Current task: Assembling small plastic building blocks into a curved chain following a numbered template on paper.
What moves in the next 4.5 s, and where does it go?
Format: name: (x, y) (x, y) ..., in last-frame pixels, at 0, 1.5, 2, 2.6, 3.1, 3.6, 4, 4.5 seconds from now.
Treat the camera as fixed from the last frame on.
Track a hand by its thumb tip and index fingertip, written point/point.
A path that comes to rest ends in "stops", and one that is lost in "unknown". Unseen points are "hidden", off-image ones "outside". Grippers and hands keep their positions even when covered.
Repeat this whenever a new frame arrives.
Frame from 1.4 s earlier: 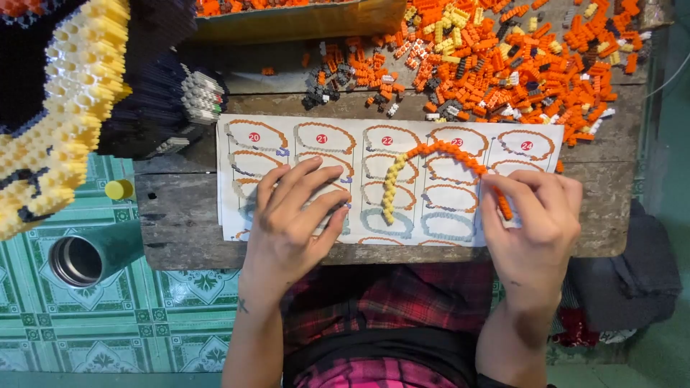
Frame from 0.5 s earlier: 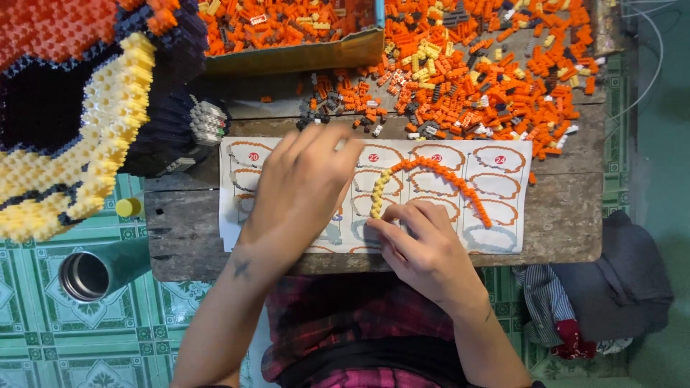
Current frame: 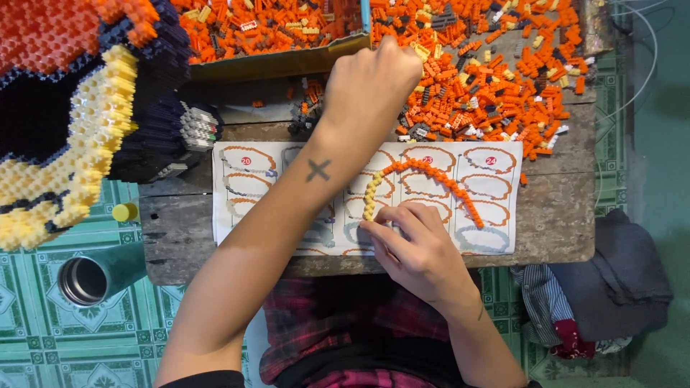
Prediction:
curved orange and yellow block chain: (405, 165) (402, 163) (396, 164) stops
small yellow block: hidden hidden (310, 180) (330, 209) (346, 234) (350, 231) (354, 231) (356, 231)
small yellow block: hidden (366, 131) (325, 174) stops
left hand: (389, 70)/(391, 88) (363, 133)/(352, 130) (312, 188)/(314, 172) (356, 237)/(344, 234) (343, 237)/(338, 236) (347, 234)/(342, 234) (352, 234)/(346, 233) (354, 233)/(350, 233)

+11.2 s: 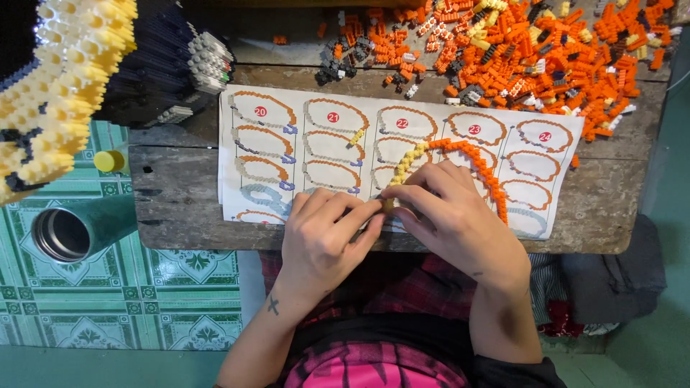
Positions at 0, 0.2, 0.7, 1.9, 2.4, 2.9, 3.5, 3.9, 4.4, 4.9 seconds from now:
curved orange and yellow block chain: (439, 144) (438, 144) (438, 143) (448, 151) (477, 151) (472, 148) (466, 146) (463, 146) (473, 147) (490, 137)
small yellow block: (387, 205) (387, 204) (387, 204) (391, 210) (388, 224) (393, 225) (393, 225) (396, 227) (397, 223) (416, 207)
left hand: (379, 208)/(376, 205) (380, 209)/(378, 205) (380, 208)/(377, 204) (384, 222)/(388, 220) (392, 237)/(381, 227) (400, 240)/(389, 230) (399, 237)/(387, 232) (404, 238)/(388, 232) (406, 235)/(389, 232) (369, 196)/(374, 194)
right hand: (393, 210)/(386, 193) (393, 209)/(385, 194) (393, 209)/(386, 192) (415, 214)/(403, 200) (401, 227)/(412, 218) (401, 225)/(419, 222) (404, 226)/(422, 224) (406, 226)/(425, 226) (404, 225)/(423, 227) (423, 207)/(428, 198)

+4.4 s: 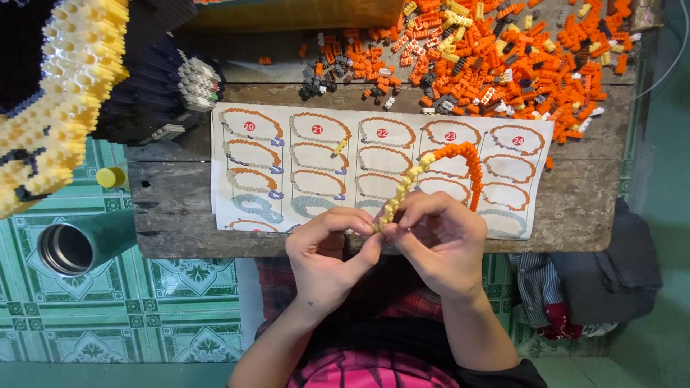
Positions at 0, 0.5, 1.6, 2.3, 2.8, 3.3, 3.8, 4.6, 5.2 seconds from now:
curved orange and yellow block chain: (444, 152) (459, 142) (434, 130) (435, 131) (435, 131) (429, 134) (411, 129) (411, 129) (377, 141)
small yellow block: (379, 226) (396, 210) hidden (388, 203) (388, 203) (385, 204) (382, 207) (382, 207) hidden
small yellow block: (340, 147) (340, 147) (350, 209) (386, 216) (408, 220) (407, 220) (409, 216) (407, 216) (416, 226)
left hand: (387, 237)/(371, 234) (349, 201)/(353, 198) (348, 221)/(346, 204) (375, 244)/(371, 242) (341, 184)/(346, 167) (374, 193)/(388, 184) (302, 166)/(333, 148) (355, 205)/(368, 191) (395, 221)/(405, 207)
right hand: (385, 227)/(403, 228) (401, 210)/(405, 201) (401, 202)/(396, 192) (413, 224)/(416, 222) (413, 222)/(416, 222) (413, 222)/(415, 221) (414, 218)/(417, 219) (415, 220)/(415, 217) (427, 231)/(427, 224)

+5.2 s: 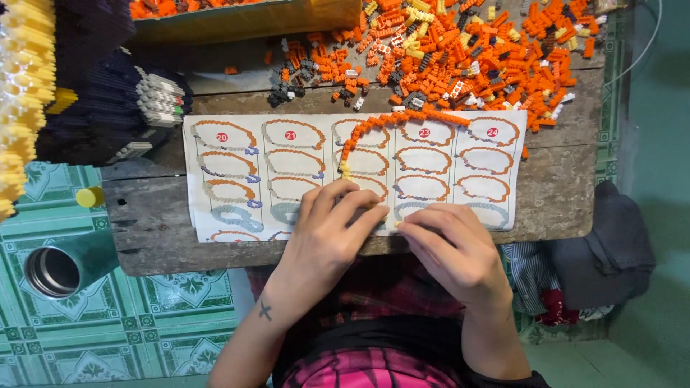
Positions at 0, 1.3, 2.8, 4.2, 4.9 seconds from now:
curved orange and yellow block chain: (350, 144) (349, 147) (348, 148) (349, 147) (331, 144)
small yellow block: (395, 226) (387, 221) (387, 221) (387, 220) (371, 230)
left hand: (374, 223)/(382, 208) (374, 220)/(382, 212) (375, 218)/(382, 212) (375, 222)/(382, 216) (334, 160)/(330, 130)
right hand: (405, 230)/(405, 223) (393, 225)/(391, 233) (390, 227)/(393, 234) (394, 229)/(393, 229) (433, 17)/(437, 19)

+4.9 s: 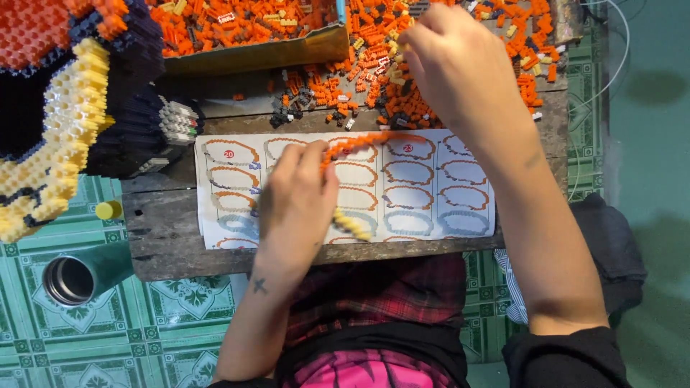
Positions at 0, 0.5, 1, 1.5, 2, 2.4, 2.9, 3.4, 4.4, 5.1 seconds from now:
curved orange and yellow block chain: (327, 157) (275, 159) (272, 168) (270, 170) (270, 171) (270, 171) (271, 170) (269, 168) (297, 182) (301, 201)
small yellow block: (363, 235) (334, 226) (333, 224) (332, 224) (332, 223) (332, 224) (332, 224) hidden hidden hidden
small yellow block: hidden hidden hidden (339, 230) (337, 229) (336, 227) (335, 226) (339, 228) (334, 272) (340, 287)
left hand: (329, 171)/(325, 144) (281, 183)/(274, 165) (326, 224)/(324, 217) (326, 223)/(324, 219) (324, 224)/(325, 219) (326, 225)/(325, 219) (325, 225)/(324, 219) (296, 202)/(295, 188) (298, 185)/(302, 172) (306, 202)/(308, 191)
right hand: (413, 47)/(417, 48) (392, 214)/(396, 211) (369, 229)/(369, 225) (348, 237)/(346, 232) (345, 234)/(342, 232) (344, 234)/(342, 231) (342, 228)/(346, 230) (372, 229)/(368, 218) (413, 85)/(413, 79) (389, 229)/(391, 224)

